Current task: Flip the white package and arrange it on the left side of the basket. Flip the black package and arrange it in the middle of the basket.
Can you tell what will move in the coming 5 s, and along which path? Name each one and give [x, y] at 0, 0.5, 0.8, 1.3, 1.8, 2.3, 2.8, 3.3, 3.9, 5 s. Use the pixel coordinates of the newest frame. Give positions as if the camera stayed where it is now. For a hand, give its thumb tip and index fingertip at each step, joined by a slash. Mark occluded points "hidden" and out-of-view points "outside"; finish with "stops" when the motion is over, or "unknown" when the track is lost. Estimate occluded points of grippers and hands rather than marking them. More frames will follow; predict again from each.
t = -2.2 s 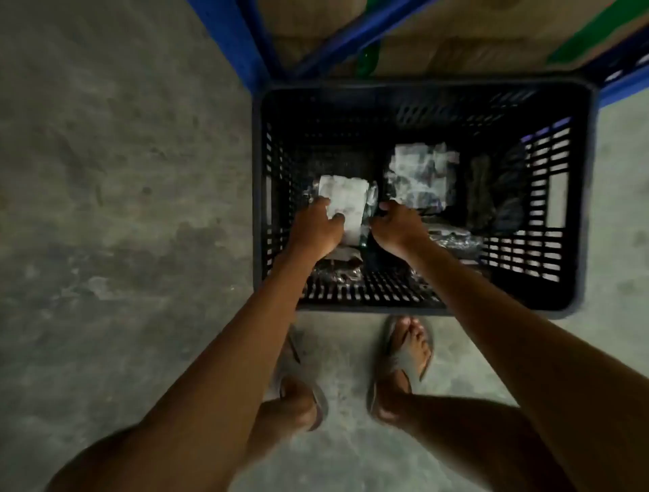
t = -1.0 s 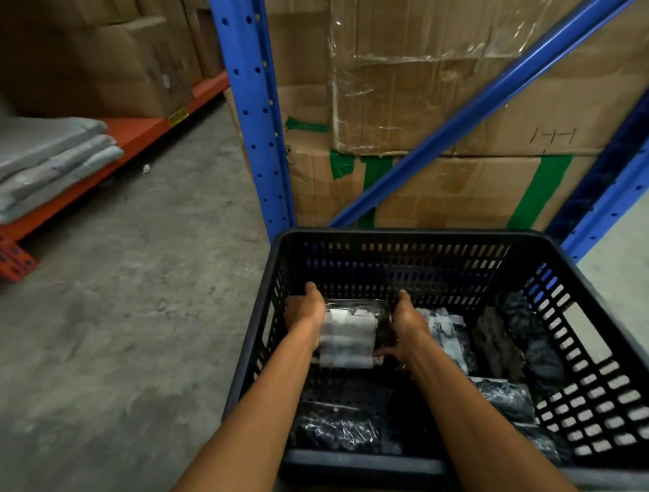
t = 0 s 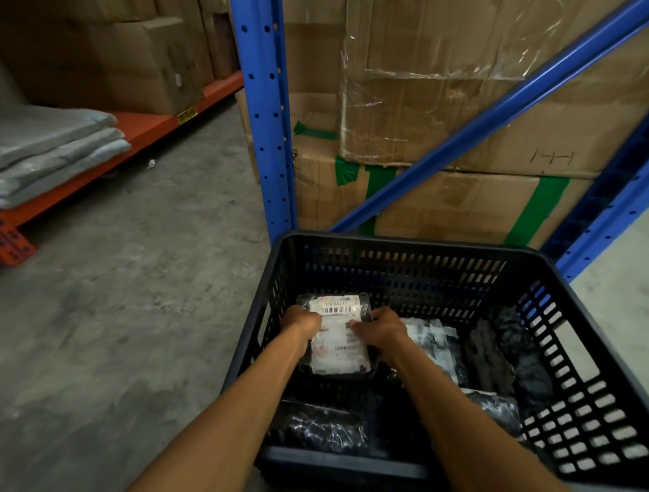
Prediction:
black-wrapped parcel with white label: [338, 335] [334, 328] [331, 345] [326, 368] [326, 368] [326, 368] [326, 368] [326, 368] [326, 368] hidden
black-wrapped parcel with plain white label: [320, 428] [320, 428] [320, 428] [324, 425] [330, 412] [358, 306] [355, 304] [356, 311] [355, 322] [331, 375]
left hand: [314, 323]/[313, 318] [319, 338]/[316, 327] [322, 337]/[317, 323] [303, 390]/[290, 379] [321, 378]/[313, 373] [339, 299]/[318, 277] [334, 287]/[312, 273] [333, 295]/[320, 276] [345, 303]/[324, 318] [382, 313]/[373, 290]
right hand: [345, 323]/[361, 325] [350, 347]/[362, 344] [355, 341]/[363, 339] [342, 410]/[358, 424] [351, 391]/[377, 391] [378, 317]/[391, 312] [372, 309]/[397, 296] [391, 291]/[416, 304] [370, 299]/[368, 297] [420, 314]/[418, 321]

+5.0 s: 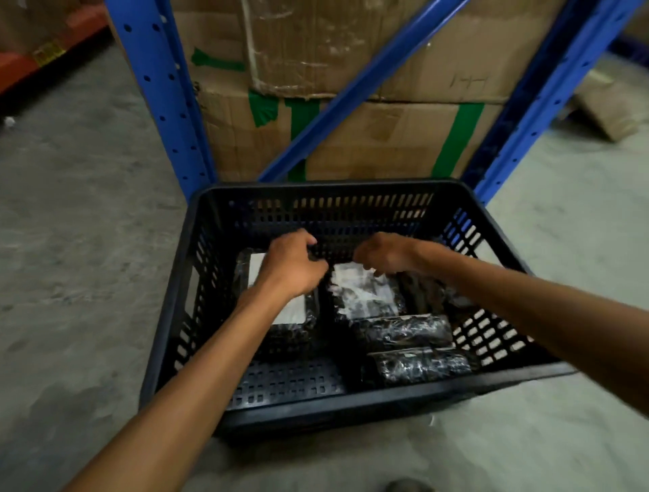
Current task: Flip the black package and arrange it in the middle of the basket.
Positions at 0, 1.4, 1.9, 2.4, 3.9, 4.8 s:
black-wrapped parcel with barcode label: [402, 332] [310, 265] [277, 277] [266, 280] stops
black parcel with torn white patches and label: [365, 292] [365, 292] [365, 292] [386, 288] [434, 214] [400, 255]
left hand: [323, 260]/[312, 239] [261, 232]/[276, 254] [255, 263]/[228, 251] [363, 255]/[354, 259] [401, 199]/[393, 156] [378, 266]/[337, 259]
right hand: [361, 256]/[360, 263] [333, 252]/[325, 242] [294, 263]/[291, 261] [389, 250]/[384, 257] [423, 189]/[376, 212] [412, 224]/[397, 234]

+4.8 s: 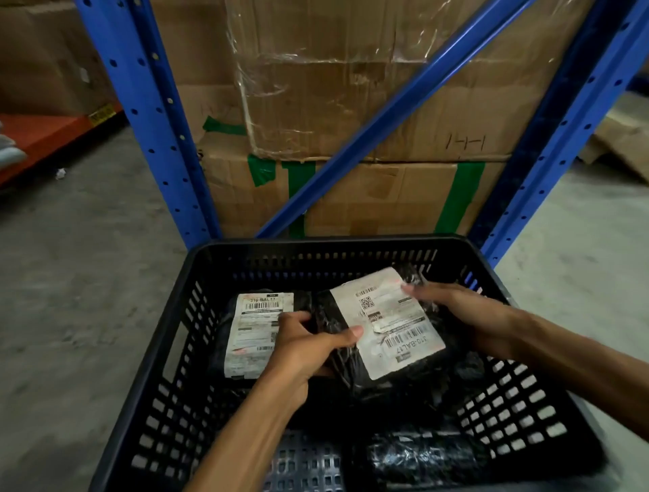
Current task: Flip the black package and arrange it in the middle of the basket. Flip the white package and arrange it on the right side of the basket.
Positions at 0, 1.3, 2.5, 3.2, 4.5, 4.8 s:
black parcel with torn white patches and label: [385, 327] [362, 286] [364, 355] [364, 374] stops
dark parcel with large peeling white label: [458, 370] [458, 370] [458, 370] [475, 344] [346, 306] [353, 339]
left hand: [365, 334]/[327, 321] [361, 315]/[323, 291] [358, 349]/[341, 333] [487, 376]/[459, 363] [291, 266]/[316, 272] [305, 248]/[325, 271]
right hand: [404, 289]/[391, 296] [387, 280]/[370, 281] [391, 312]/[387, 311] [428, 308]/[422, 299] [399, 293]/[386, 299] [399, 269]/[386, 264]

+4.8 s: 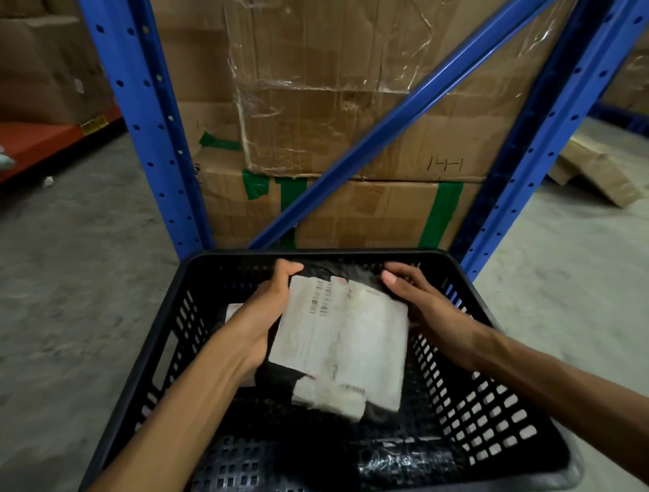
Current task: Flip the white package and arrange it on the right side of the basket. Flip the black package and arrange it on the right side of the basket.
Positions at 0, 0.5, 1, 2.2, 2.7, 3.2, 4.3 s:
dark parcel with large peeling white label: [340, 340] [373, 336] [374, 349] [360, 375] stops
shiny black parcel with worn label: [404, 463] [404, 463] [404, 463] [386, 461] [403, 394] [370, 346] [351, 338]
left hand: [296, 259]/[315, 282] [308, 283]/[318, 304] [345, 343]/[334, 366] [365, 477]/[374, 444] [372, 338]/[379, 334] [341, 317]/[339, 315] [332, 319]/[315, 309]
right hand: [383, 279]/[372, 275] [396, 287]/[385, 288] [395, 319]/[385, 335] [412, 469]/[389, 451] [420, 333]/[408, 345] [402, 296]/[387, 315] [369, 335]/[379, 317]

